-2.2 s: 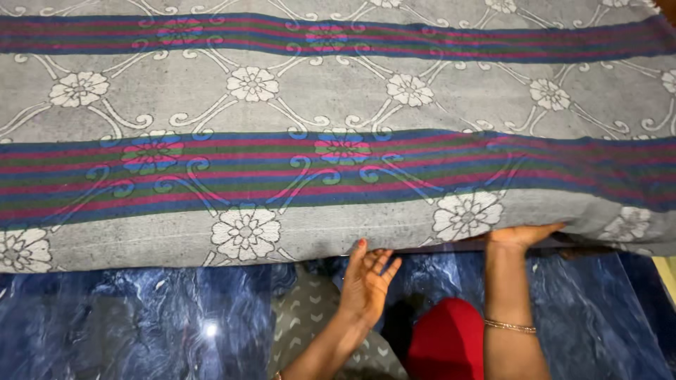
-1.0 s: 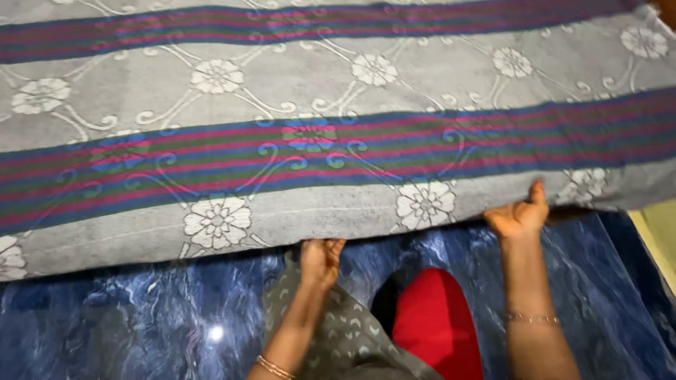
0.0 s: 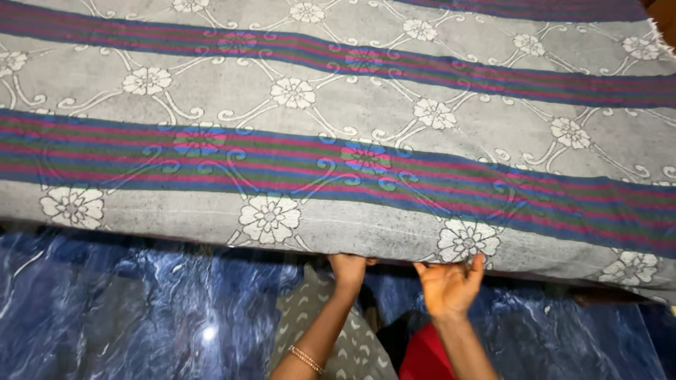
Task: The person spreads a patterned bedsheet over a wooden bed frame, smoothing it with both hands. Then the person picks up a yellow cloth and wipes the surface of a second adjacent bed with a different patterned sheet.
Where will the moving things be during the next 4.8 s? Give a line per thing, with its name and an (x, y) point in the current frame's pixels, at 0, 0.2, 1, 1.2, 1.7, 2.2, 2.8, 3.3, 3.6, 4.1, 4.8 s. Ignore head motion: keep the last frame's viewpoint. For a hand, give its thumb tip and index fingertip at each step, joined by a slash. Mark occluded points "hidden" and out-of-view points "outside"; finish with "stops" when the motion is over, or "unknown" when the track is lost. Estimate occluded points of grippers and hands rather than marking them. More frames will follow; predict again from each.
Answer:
grey floral bedsheet with purple stripes: (338, 127) (338, 130) (365, 144) (373, 158) (363, 147) (389, 143) (398, 149) (405, 156) (407, 146) (425, 131) (416, 139)
left hand: (364, 241)/(362, 239) (362, 245)/(352, 230) (338, 246)/(350, 233) (337, 275)/(350, 284) (323, 269)/(350, 245) (275, 286)/(287, 263) (405, 300)/(423, 259) (378, 252)/(406, 234) (398, 300)/(415, 273) (431, 275)/(441, 273) (450, 235)/(460, 232)
right hand: (483, 258)/(455, 229) (471, 249)/(457, 222) (463, 277)/(452, 269) (411, 300)/(423, 263) (429, 278)/(421, 261) (414, 310)/(417, 287) (556, 295)/(592, 257) (548, 288)/(560, 247) (567, 287)/(626, 274) (610, 279)/(614, 275) (675, 254)/(650, 236)

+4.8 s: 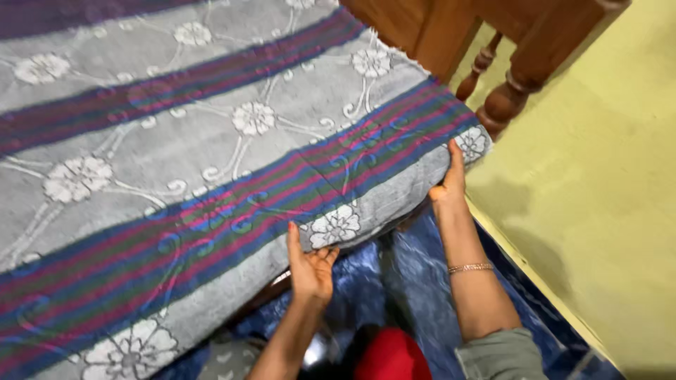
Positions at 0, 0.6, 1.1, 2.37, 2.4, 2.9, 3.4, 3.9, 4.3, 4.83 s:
grey floral bedsheet with purple stripes: (206, 158) (212, 150) (214, 150) (207, 187) (205, 189) (211, 196) (184, 192) (177, 190) stops
left hand: (287, 232)/(303, 218) (312, 229)/(327, 211) (365, 226)/(372, 218) (307, 283)/(294, 239) (304, 285)/(294, 238) (232, 325)/(226, 281) (178, 326)/(183, 303) outside/(86, 353) outside (91, 367)/(63, 320)
right hand: (454, 140)/(437, 132) (478, 152)/(460, 132) (477, 154)/(447, 148) (459, 139)/(460, 138) (464, 141)/(468, 141) (444, 154)/(450, 145) (406, 222)/(385, 181) (441, 194)/(421, 159) (479, 184)/(453, 152) (390, 188)/(379, 153)

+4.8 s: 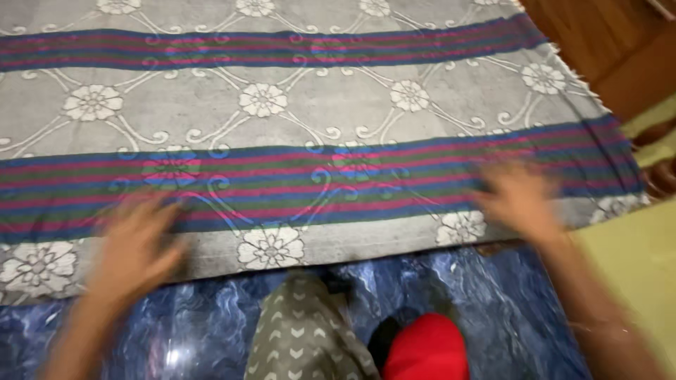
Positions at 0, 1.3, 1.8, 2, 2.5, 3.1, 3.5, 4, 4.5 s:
grey floral bedsheet with purple stripes: (296, 137) (338, 124) (345, 116) (337, 119) (311, 119) (299, 133) (274, 133) (291, 129) (309, 131)
left hand: (189, 250)/(184, 206) (345, 178)/(325, 144) (338, 171)/(319, 138) (340, 170)/(322, 140) (338, 167)/(322, 139) (352, 158)/(335, 131) (239, 134)/(197, 121) (383, 135)/(368, 106) (355, 127)/(341, 106)
right hand: (480, 208)/(483, 170) (523, 166)/(548, 161) (569, 198)/(582, 191) (491, 156)/(502, 149) (448, 116)/(469, 94) (471, 131)/(494, 117) (390, 140)/(402, 113) (384, 149)/(396, 121) (377, 157)/(387, 128)

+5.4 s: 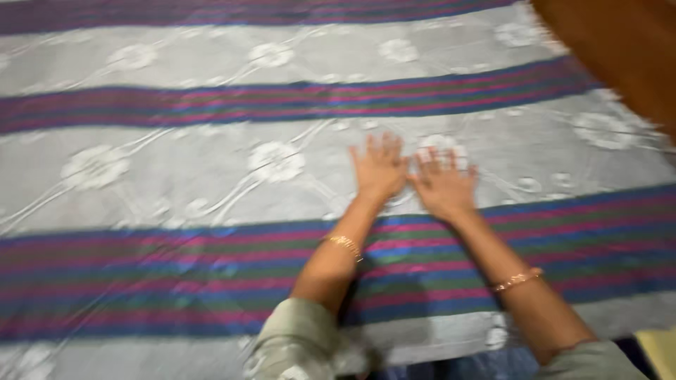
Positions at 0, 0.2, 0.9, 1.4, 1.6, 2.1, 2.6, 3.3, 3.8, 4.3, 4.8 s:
grey floral bedsheet with purple stripes: (296, 179) (285, 179) (277, 158) (283, 150) (279, 158) (258, 167) (285, 225) (276, 217) (296, 238) (303, 231) (288, 240)
left hand: (408, 162)/(397, 137) (301, 157)/(290, 141) (120, 241)/(82, 231) (111, 250)/(65, 245) (111, 253)/(64, 248) (63, 256)/(13, 256) (46, 358)/outside outside (259, 307)/(213, 306) (375, 251)/(346, 219) (380, 274)/(337, 246)
right hand: (407, 181)/(415, 155) (422, 164)/(429, 139) (436, 141)/(443, 119) (229, 233)/(221, 200) (293, 208)/(303, 172) (301, 198)/(315, 177) (432, 232)/(447, 204) (454, 289)/(464, 262) (448, 256)/(454, 225) (440, 238)/(452, 215) (442, 192)/(449, 163)

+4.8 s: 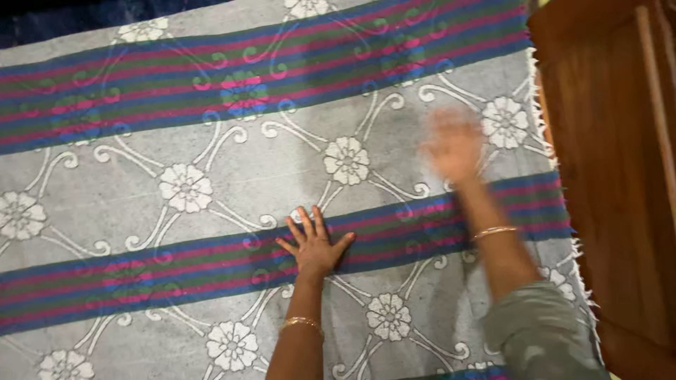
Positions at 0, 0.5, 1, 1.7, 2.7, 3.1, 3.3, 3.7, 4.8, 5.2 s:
grey floral bedsheet with purple stripes: (264, 216) (276, 221) (263, 209) (260, 197) (219, 159) (193, 168) (175, 171) (145, 180) (134, 157) (442, 51)
left hand: (356, 234)/(314, 204) (398, 204)/(365, 173) (229, 295)/(194, 287) (208, 329)/(183, 320) (273, 283)/(256, 263) (114, 338)/(97, 335) (147, 310)/(123, 301) (82, 331)/(46, 325) (48, 337)/(12, 338) outside/(146, 377)
right hand: (420, 145)/(430, 112) (393, 245)/(398, 213) (386, 215)/(393, 183) (390, 245)/(401, 214) (266, 276)/(260, 241) (274, 258)/(278, 222) (216, 247)/(218, 216) (229, 247)/(227, 217) (256, 225)/(254, 196) (265, 239)/(264, 224)

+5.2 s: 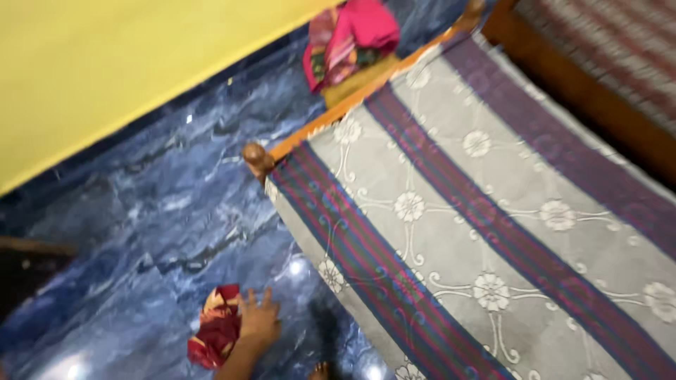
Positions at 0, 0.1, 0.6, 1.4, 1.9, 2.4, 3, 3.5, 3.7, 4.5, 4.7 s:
left hand: (278, 318)/(278, 298) (270, 292)/(267, 273) (294, 257)/(293, 240) (315, 202)/(321, 191) (301, 187)/(303, 169) (197, 148)/(220, 123) (226, 77)/(261, 56) outside outside outside outside
right hand: (460, 346)/(463, 333) (457, 332)/(460, 324) (439, 283)/(443, 280) (381, 225)/(387, 228) (342, 195)/(344, 190) (308, 199)/(323, 194) (376, 299)/(385, 309) (544, 181)/(541, 203) (601, 144)/(594, 164) outside/(664, 132) outside

